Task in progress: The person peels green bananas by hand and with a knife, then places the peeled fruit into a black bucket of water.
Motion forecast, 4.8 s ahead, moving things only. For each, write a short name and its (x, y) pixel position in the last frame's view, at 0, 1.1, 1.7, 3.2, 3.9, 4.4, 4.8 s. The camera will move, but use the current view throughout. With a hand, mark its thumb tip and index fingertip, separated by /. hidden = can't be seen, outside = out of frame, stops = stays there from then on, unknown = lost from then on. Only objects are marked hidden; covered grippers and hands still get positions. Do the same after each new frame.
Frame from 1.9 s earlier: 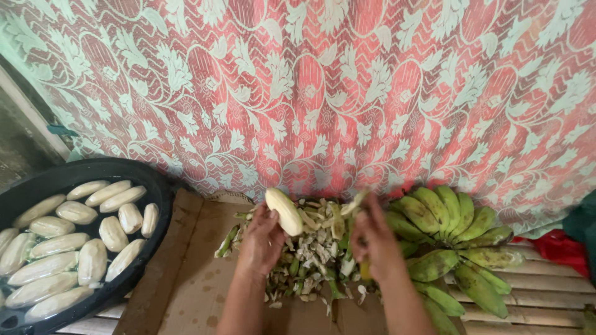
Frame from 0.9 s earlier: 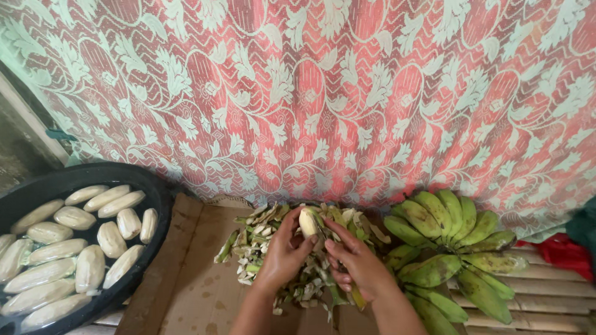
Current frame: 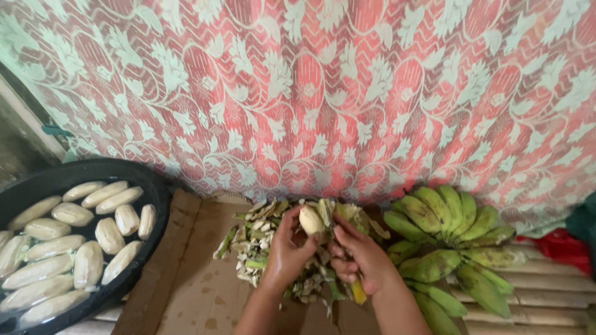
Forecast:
peeled banana: (312, 221) (297, 220) (291, 214) (287, 213) (282, 212) (286, 215) (295, 225)
yellow-handled knife: (346, 259) (335, 264) (322, 254) (321, 234) (311, 239) (313, 243) (315, 252)
left hand: (315, 239)/(306, 209) (300, 229)/(288, 203) (288, 216)/(285, 202) (276, 213)/(282, 192) (275, 214)/(273, 196) (270, 212)/(281, 195) (281, 214)/(296, 201)
right hand: (337, 230)/(330, 214) (324, 244)/(319, 223) (313, 249)/(311, 224) (319, 243)/(334, 212) (302, 250)/(308, 219) (309, 253)/(317, 215) (311, 264)/(316, 217)

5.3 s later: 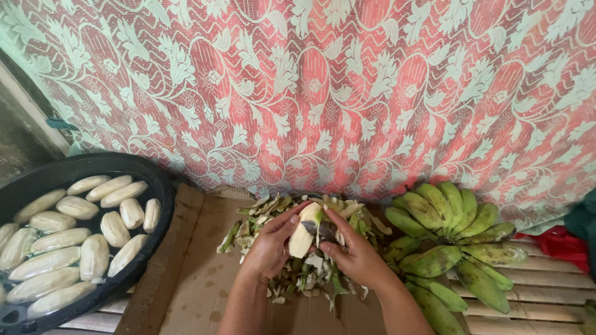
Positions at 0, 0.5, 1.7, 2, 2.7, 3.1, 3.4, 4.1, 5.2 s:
yellow-handled knife: (326, 237) (330, 234) (331, 231) (317, 239) (333, 221) (324, 238) (336, 230) (351, 255) (316, 243)
left hand: (295, 215)/(310, 203) (299, 217)/(309, 202) (293, 210)/(305, 198) (294, 214)/(308, 196) (302, 219)/(317, 202) (304, 229)/(320, 205) (304, 224)/(318, 207) (301, 224)/(315, 219) (288, 214)/(297, 199)
right hand: (322, 246)/(327, 209) (325, 247)/(328, 211) (325, 235)/(340, 196) (311, 252)/(325, 209) (326, 234)/(336, 198) (320, 249)/(333, 207) (327, 237)/(333, 201) (343, 238)/(329, 219) (308, 257)/(317, 213)

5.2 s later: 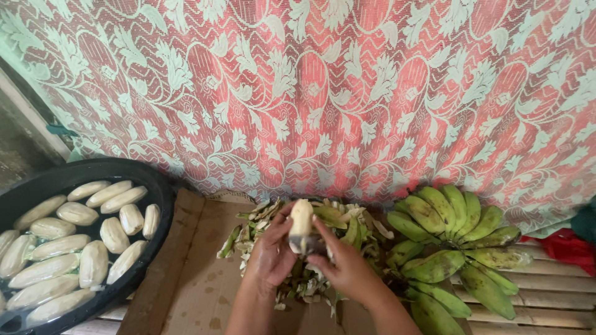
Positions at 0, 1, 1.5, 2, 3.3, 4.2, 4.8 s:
peeled banana: (301, 224) (314, 234) (315, 234) (303, 223) (314, 238) (311, 231) (313, 238)
yellow-handled knife: (316, 247) (336, 235) (342, 229) (318, 246) (339, 231) (325, 237) (341, 230)
left hand: (288, 217)/(296, 203) (309, 233)/(316, 214) (310, 232)/(316, 214) (290, 216)/(301, 202) (312, 241)/(317, 215) (301, 241)/(314, 207) (304, 247)/(317, 213)
right hand: (308, 261)/(316, 216) (329, 244)/(332, 211) (337, 238)/(335, 210) (315, 259)/(319, 215) (333, 243)/(334, 212) (322, 250)/(329, 212) (334, 236)/(336, 203)

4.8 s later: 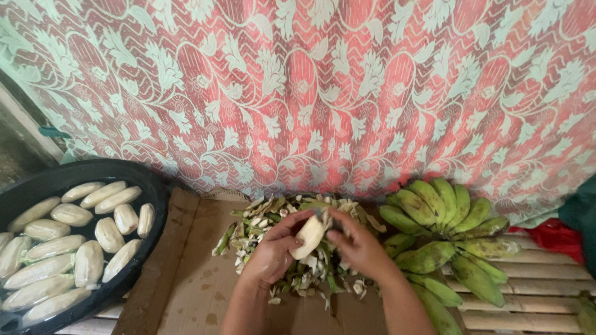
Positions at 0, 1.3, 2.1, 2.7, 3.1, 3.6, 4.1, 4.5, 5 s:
peeled banana: (308, 236) (298, 221) (296, 222) (303, 226) (308, 230) (302, 226) (305, 227) (305, 227) (310, 228)
yellow-handled knife: (335, 228) (310, 243) (303, 250) (320, 229) (325, 226) (351, 252) (325, 223) (331, 224) (320, 241)
left hand: (300, 245)/(312, 211) (289, 229)/(293, 200) (284, 220)/(303, 208) (289, 222)/(307, 211) (299, 225)/(314, 211) (290, 217)/(306, 201) (295, 217)/(310, 201) (296, 219)/(310, 200) (300, 222)/(314, 204)
right hand: (329, 233)/(330, 201) (306, 257)/(313, 212) (299, 263)/(310, 212) (312, 245)/(327, 202) (320, 240)/(332, 198) (349, 219)/(336, 206) (319, 235)/(337, 197) (326, 234)/(346, 199) (320, 249)/(334, 202)

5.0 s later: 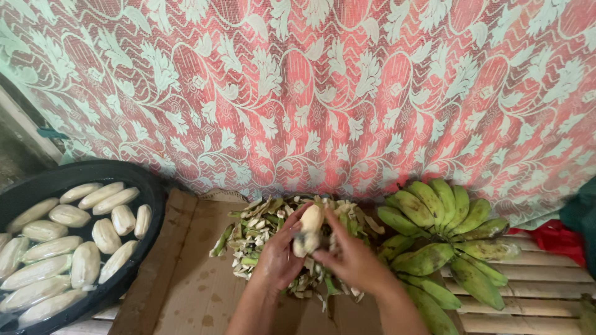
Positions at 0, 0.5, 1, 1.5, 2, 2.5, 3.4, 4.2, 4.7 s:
peeled banana: (308, 229) (307, 233) (298, 230) (304, 232) (300, 232) (293, 221) (288, 220) (292, 228) (299, 227)
yellow-handled knife: (318, 242) (345, 223) (322, 223) (317, 229) (327, 240) (298, 249) (301, 246) (313, 232) (303, 247)
left hand: (298, 222)/(313, 204) (298, 223)/(315, 208) (288, 215)/(305, 206) (292, 219)/(309, 209) (290, 216)/(305, 209) (278, 214)/(294, 206) (275, 215)/(296, 211) (280, 212)/(301, 211) (288, 216)/(304, 214)
right hand: (318, 249)/(332, 203) (333, 228)/(336, 205) (317, 239)/(333, 199) (314, 243)/(320, 206) (321, 235)/(319, 210) (296, 265)/(311, 212) (302, 257)/(312, 209) (308, 245)/(328, 201) (302, 262)/(316, 213)

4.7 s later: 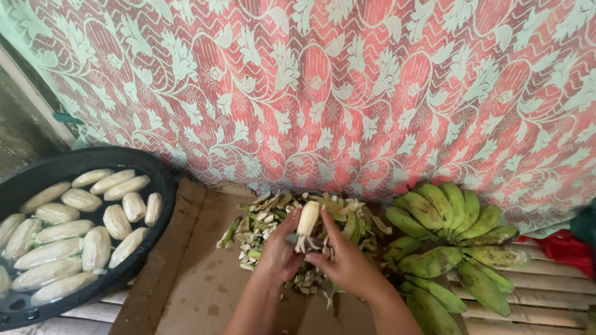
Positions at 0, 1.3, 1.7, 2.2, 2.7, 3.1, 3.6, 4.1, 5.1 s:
peeled banana: (307, 222) (310, 230) (305, 226) (299, 222) (299, 228) (303, 233) (306, 236) (289, 204) (308, 216)
yellow-handled knife: (310, 243) (344, 234) (346, 235) (311, 235) (317, 233) (321, 236) (339, 235) (310, 231) (336, 220)
left hand: (296, 211)/(313, 209) (302, 215)/(314, 213) (295, 211)/(312, 210) (286, 210)/(308, 210) (290, 212)/(304, 204) (296, 216)/(309, 213) (299, 217)/(315, 222) (271, 206)/(272, 192) (306, 227)/(293, 213)
right hand: (309, 258)/(325, 209) (334, 234)/(336, 210) (334, 230)/(337, 206) (309, 251)/(324, 208) (316, 247)/(322, 209) (323, 248)/(326, 211) (330, 236)/(329, 211) (302, 245)/(315, 213) (329, 226)/(338, 205)

